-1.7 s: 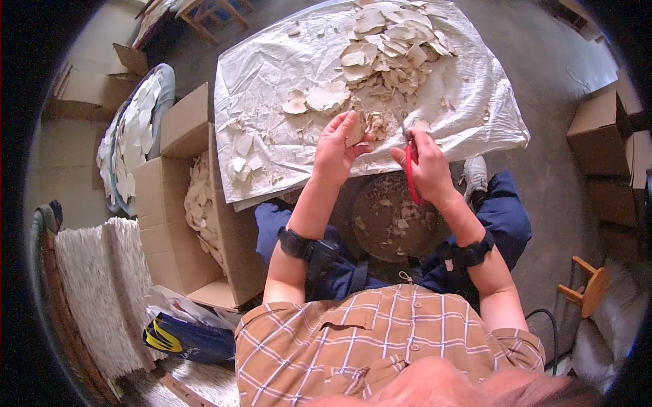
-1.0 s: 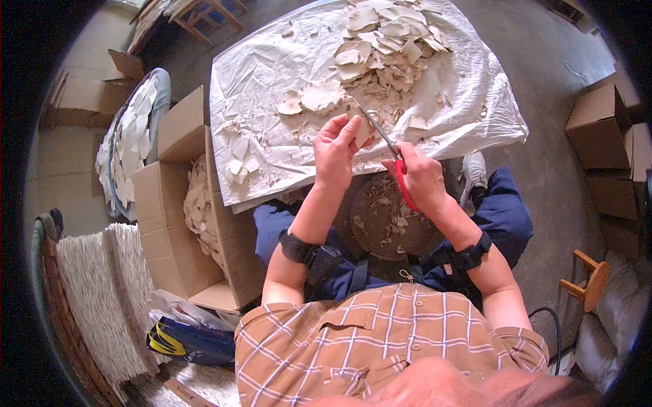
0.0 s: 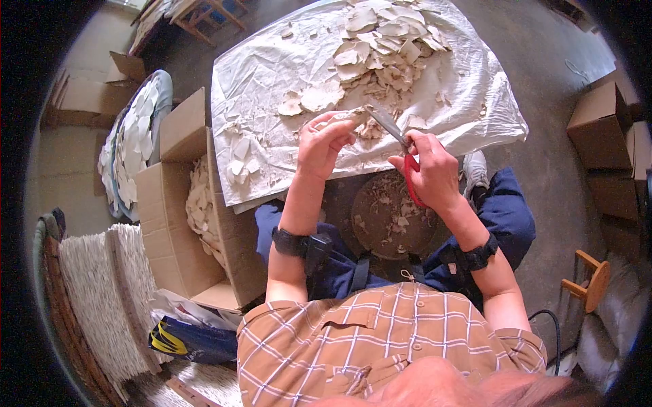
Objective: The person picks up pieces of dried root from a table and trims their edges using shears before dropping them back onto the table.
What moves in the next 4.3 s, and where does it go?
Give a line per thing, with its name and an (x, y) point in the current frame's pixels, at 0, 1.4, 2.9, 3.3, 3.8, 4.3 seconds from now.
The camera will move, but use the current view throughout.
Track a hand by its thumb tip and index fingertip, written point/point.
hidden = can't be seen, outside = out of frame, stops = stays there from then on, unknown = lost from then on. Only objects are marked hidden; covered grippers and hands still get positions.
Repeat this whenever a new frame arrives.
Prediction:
red-handled shears: (405, 149) (398, 162) (445, 134) (478, 138) (454, 135) (425, 134)
small dried root piece: (417, 122) (417, 122) (417, 122) (422, 121) (426, 126) (392, 132)
left hand: (346, 123)/(348, 113) (354, 122)/(350, 113) (259, 112)/(260, 109) (418, 130)/(409, 111) (399, 122)/(398, 123) (387, 138)/(389, 131)
right hand: (394, 159)/(411, 138) (388, 169)/(403, 152) (440, 128)/(428, 131) (476, 129)/(461, 134) (441, 131)/(438, 126) (400, 140)/(409, 122)

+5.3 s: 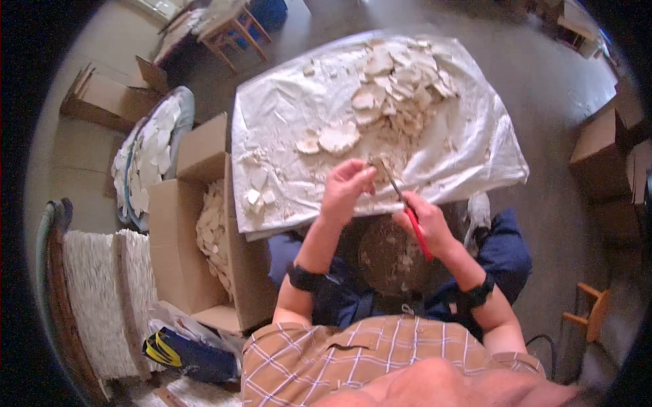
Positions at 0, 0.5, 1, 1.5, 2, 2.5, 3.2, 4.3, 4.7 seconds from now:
small dried root piece: (372, 170) (375, 172) (363, 169) (370, 169) (373, 167) (371, 164) (381, 172) (378, 173) (385, 176)
left hand: (372, 169)/(371, 169) (375, 176)/(377, 168) (365, 172)/(366, 164) (374, 173)/(374, 168) (374, 174)/(373, 170) (370, 172)/(372, 168) (381, 178)/(385, 175) (376, 177)/(382, 174) (386, 182)/(390, 182)
right hand: (393, 217)/(402, 197) (393, 212)/(404, 207) (397, 208)/(411, 192) (397, 211)/(410, 192) (401, 209)/(416, 190) (399, 211)/(410, 199) (400, 209)/(413, 199) stops

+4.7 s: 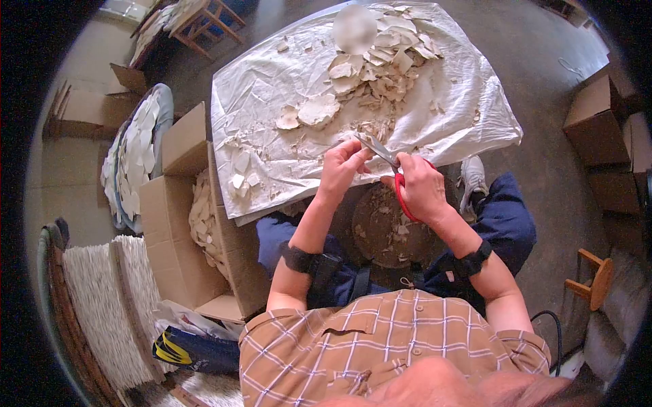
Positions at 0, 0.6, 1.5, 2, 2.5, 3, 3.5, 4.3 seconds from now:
red-handled shears: (395, 168) (394, 176) (411, 153) (423, 156) (427, 156) (422, 153) (402, 164) (399, 172)
large dried root slice: (287, 118) (287, 118) (287, 118) (287, 118) (286, 118) (272, 112) (332, 131) (350, 141)
left hand: (368, 150)/(373, 149) (368, 155)/(373, 155) (324, 124)/(327, 124) (382, 140)/(384, 144) (316, 117)/(304, 107) (264, 112)/(268, 114) (313, 130)/(317, 121) (344, 140)/(338, 124)
right hand: (387, 178)/(401, 162) (380, 182)/(391, 173) (408, 164)/(415, 145) (422, 172)/(427, 148) (420, 172)/(432, 148) (414, 168)/(427, 143) (387, 176)/(402, 153) (385, 184)/(400, 160)

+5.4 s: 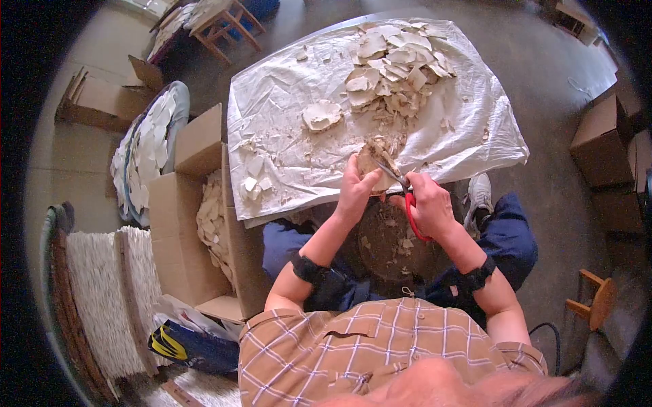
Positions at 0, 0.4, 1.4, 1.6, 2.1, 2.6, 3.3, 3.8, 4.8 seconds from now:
red-handled shears: (407, 190) (407, 187) (406, 189) (408, 189) (407, 168) (399, 173) (401, 176) (398, 180) (402, 188)
large dried root slice: (376, 169) (381, 173) (379, 171) (378, 172) (357, 161) (367, 165) (352, 157) (354, 161) (370, 173)
left hand: (379, 170)/(375, 158) (382, 171)/(379, 160) (383, 171)/(381, 159) (384, 170)/(383, 159) (364, 156)/(361, 140) (372, 164)/(368, 149) (357, 155)/(354, 140) (356, 162)/(352, 142) (369, 175)/(371, 158)
right hand: (396, 198)/(410, 179) (400, 191)/(411, 177) (398, 192)/(409, 177) (397, 195)/(409, 177) (398, 176)/(405, 155) (395, 181)/(403, 163) (393, 184)/(402, 164) (392, 193)/(400, 169) (393, 195)/(404, 177)

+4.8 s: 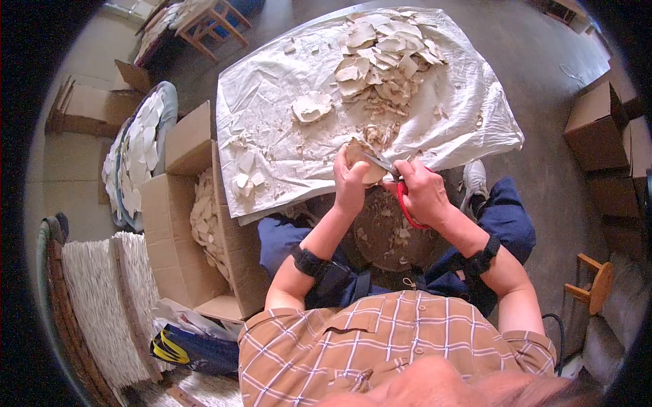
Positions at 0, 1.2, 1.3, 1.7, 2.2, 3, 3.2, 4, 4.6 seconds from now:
red-handled shears: (397, 176) (399, 181) (401, 176) (405, 171) (409, 171) (408, 168) (404, 175) (401, 177) (397, 182)
large dried root slice: (365, 162) (364, 162) (363, 160) (366, 166) (353, 156) (351, 143) (347, 141) (342, 140) (346, 146)
left hand: (364, 165)/(364, 147) (362, 163)/(367, 145) (361, 161)/(365, 144) (367, 168)/(374, 151) (357, 155)/(358, 141) (359, 147)/(355, 144) (358, 147)/(356, 145) (346, 144)/(348, 136) (335, 131)/(343, 134)

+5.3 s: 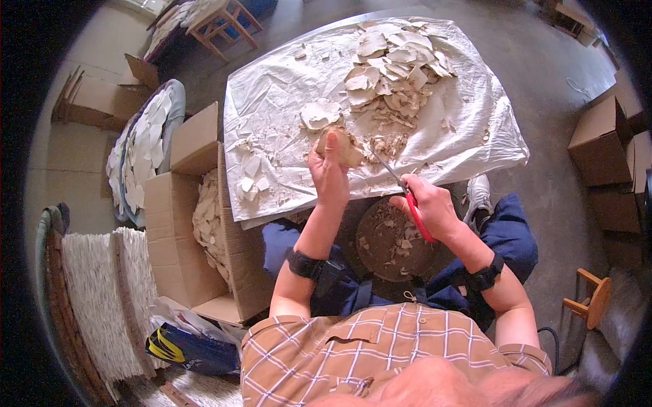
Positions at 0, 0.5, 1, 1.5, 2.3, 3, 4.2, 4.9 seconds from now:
large dried root slice: (341, 148) (348, 146) (352, 146) (353, 144) (346, 143) (378, 161) (373, 166) (365, 168)
left hand: (327, 136)/(336, 136) (343, 140)/(341, 143) (348, 141)/(341, 141) (333, 138)/(348, 134) (328, 135)/(340, 129) (370, 152)/(376, 146) (370, 158)/(374, 154) (371, 164)/(374, 158)
right hand: (394, 201)/(405, 180) (392, 204)/(404, 182) (397, 201)/(408, 179) (394, 192)/(404, 168) (395, 203)/(400, 178) (402, 188)/(410, 167) (397, 193)/(405, 184) (406, 188)/(413, 168)

